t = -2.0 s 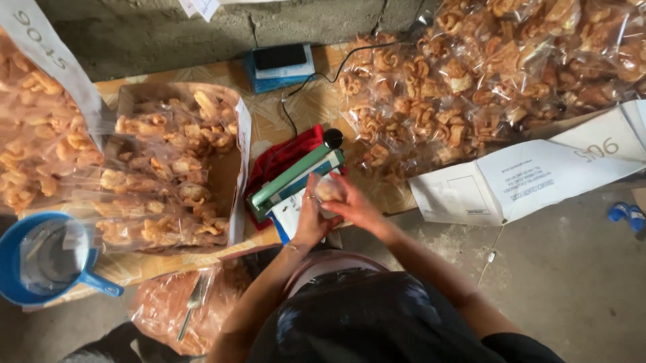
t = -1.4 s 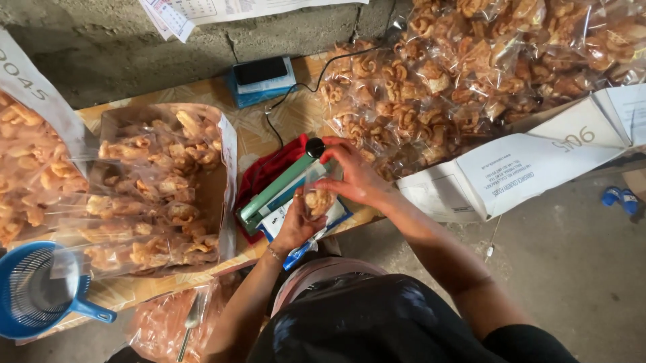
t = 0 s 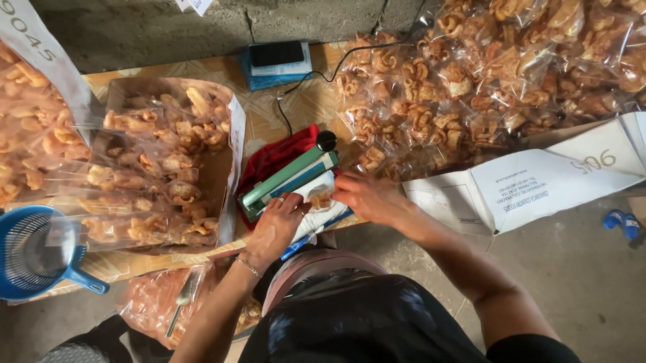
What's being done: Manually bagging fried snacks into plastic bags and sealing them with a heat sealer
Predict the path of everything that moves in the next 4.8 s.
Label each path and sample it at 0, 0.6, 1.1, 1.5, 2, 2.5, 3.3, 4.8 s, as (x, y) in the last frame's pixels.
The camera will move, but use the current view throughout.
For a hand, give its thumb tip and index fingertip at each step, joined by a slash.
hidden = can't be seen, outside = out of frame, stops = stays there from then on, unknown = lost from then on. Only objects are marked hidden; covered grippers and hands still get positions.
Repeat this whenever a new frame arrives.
small clear bag of fried snacks: (320, 198) (323, 214) (317, 199) (317, 203) (313, 197) (311, 196) (311, 193) (331, 192)
left hand: (309, 211)/(301, 217) (297, 199)/(298, 197) (286, 168)/(284, 149) (290, 172)/(290, 164) (290, 155)/(281, 150) (290, 143)/(289, 141) (265, 155)/(251, 145) (334, 198)/(325, 186)
right hand: (340, 196)/(344, 200) (326, 189)/(325, 190) (316, 173)/(305, 176) (336, 112)/(331, 114) (314, 137)/(306, 139) (375, 106)/(368, 95) (336, 157)/(335, 147) (332, 186)/(331, 180)

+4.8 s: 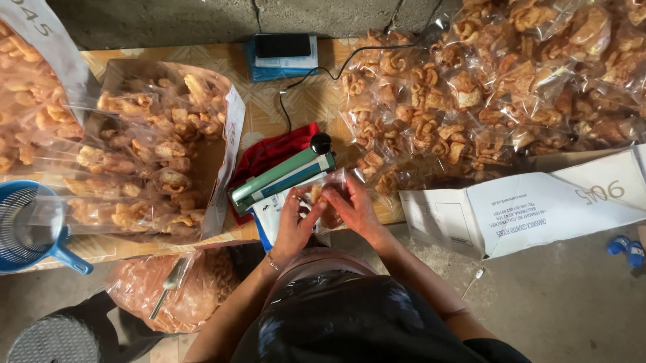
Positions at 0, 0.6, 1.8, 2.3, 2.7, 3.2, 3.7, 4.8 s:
small clear bag of fried snacks: (323, 197) (319, 223) (307, 202) (325, 208) (368, 148) hidden hidden hidden
left hand: (323, 204)/(316, 190) (313, 242)/(315, 206) (301, 191)/(306, 193) (291, 200)/(296, 196) (266, 213)/(273, 211) (263, 220)/(270, 218) (268, 217)/(274, 215) (133, 161)/(95, 159)
right hand: (322, 192)/(322, 185) (325, 243)/(319, 201) (310, 197)/(309, 182) (333, 187)/(332, 178) (373, 115)/(358, 127) (335, 148)/(339, 150) (337, 152)/(339, 151) (374, 148)/(376, 139)

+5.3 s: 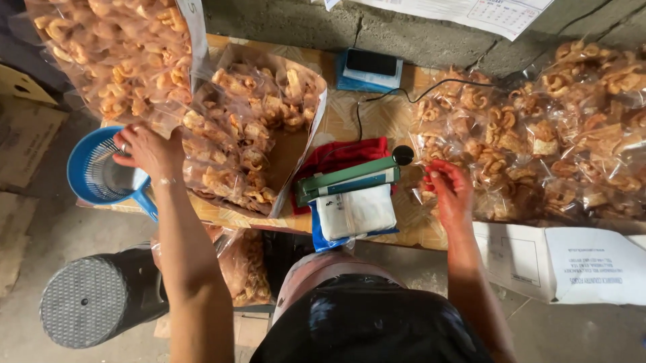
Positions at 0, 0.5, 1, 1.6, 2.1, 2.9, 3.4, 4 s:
small clear bag of fried snacks: (177, 151) (330, 166) (381, 204) (386, 199) (395, 216) (396, 233) (394, 221) (376, 214)
left hand: (178, 134)/(145, 128) (344, 168)/(346, 165) (377, 243)/(367, 181) (380, 226)/(387, 179) (368, 252)/(390, 204) (386, 243)/(403, 215) (386, 257)/(403, 206) (379, 245)/(396, 198)
right hand: (435, 172)/(438, 160) (348, 209)/(387, 134) (370, 218)/(395, 176) (410, 193)/(411, 187) (429, 206)/(424, 201) (434, 220)/(428, 215) (417, 216)/(415, 211) (391, 218)/(395, 217)

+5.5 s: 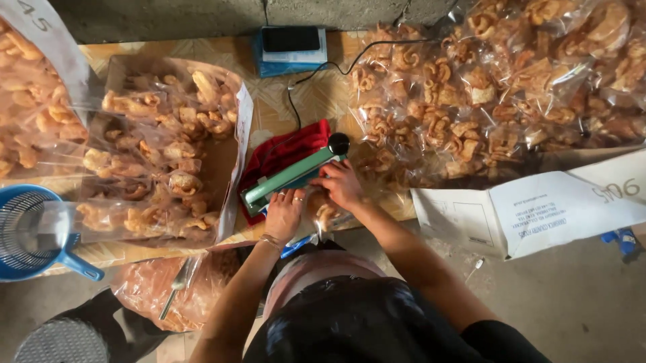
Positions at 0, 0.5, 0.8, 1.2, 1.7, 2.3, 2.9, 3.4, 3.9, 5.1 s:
small clear bag of fried snacks: (323, 210) (318, 197) (319, 202) (319, 194) (317, 195) (316, 196) (315, 192) (342, 195) (337, 196) (308, 221)
left hand: (298, 200)/(300, 197) (289, 168)/(297, 155) (294, 174)/(294, 157) (308, 162)/(295, 148) (303, 139)/(302, 142) (305, 143)/(303, 137) (300, 198)/(289, 195) (360, 210)/(339, 186) (346, 218)/(322, 187) (298, 213)/(298, 197)
right hand: (323, 184)/(315, 184) (316, 168)/(311, 172) (347, 111)/(344, 109) (324, 134)/(313, 131) (348, 108)/(340, 95) (375, 213)/(371, 204) (317, 158)/(321, 140) (357, 173)/(358, 165) (335, 212)/(341, 186) (309, 239)/(308, 213)

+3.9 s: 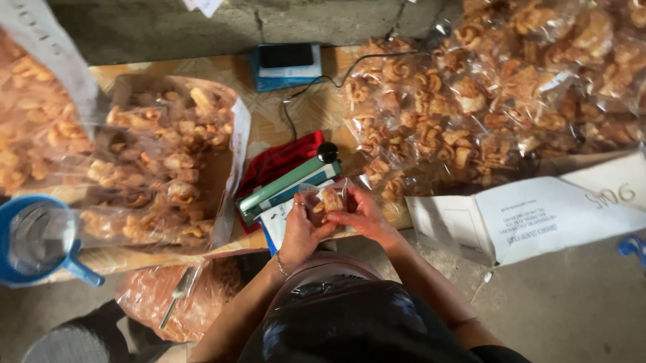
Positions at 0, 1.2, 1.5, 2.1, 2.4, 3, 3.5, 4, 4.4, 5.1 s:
small clear bag of fried snacks: (327, 203) (294, 225) (294, 225) (302, 223) (304, 226) (303, 229) (306, 229) (312, 222) (313, 208) (309, 200)
left hand: (336, 224)/(313, 194) (283, 217)/(285, 202) (284, 215)/(291, 204) (296, 214)/(298, 208) (301, 216)/(300, 206) (298, 215)/(300, 208) (294, 210)/(301, 209) (318, 208)/(312, 209) (314, 184)/(317, 193) (309, 180)/(308, 191)
right hand: (324, 218)/(330, 193) (295, 243)/(295, 218) (293, 226)/(293, 212) (294, 217)/(291, 211) (307, 214)/(300, 214) (303, 216)/(299, 214) (303, 214)/(298, 211) (354, 147)/(351, 149) (289, 141)/(291, 142) (304, 153)/(303, 150)

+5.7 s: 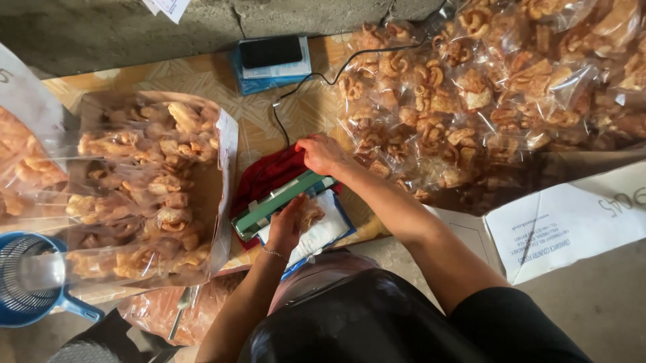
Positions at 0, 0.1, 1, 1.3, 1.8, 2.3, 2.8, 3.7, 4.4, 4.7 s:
small clear bag of fried snacks: (309, 212) (308, 212) (304, 212) (332, 224) (341, 222) (365, 187) hidden hidden hidden hidden
left hand: (305, 194)/(305, 201) (304, 194)/(305, 202) (298, 192)/(300, 197) (340, 227)/(328, 209) (339, 222)/(340, 212) (297, 218)/(310, 209) (295, 231)/(305, 228) (302, 236)/(305, 235) (302, 236)/(305, 234) (291, 229)/(292, 225)
right hand: (305, 150)/(296, 152) (306, 152)/(298, 154) (297, 143)/(292, 147) (352, 166)/(353, 149) (340, 224)/(343, 214) (389, 189)/(371, 184) (342, 163)/(340, 161) (342, 167)/(337, 167) (338, 167)/(334, 167) (339, 161)/(342, 157)

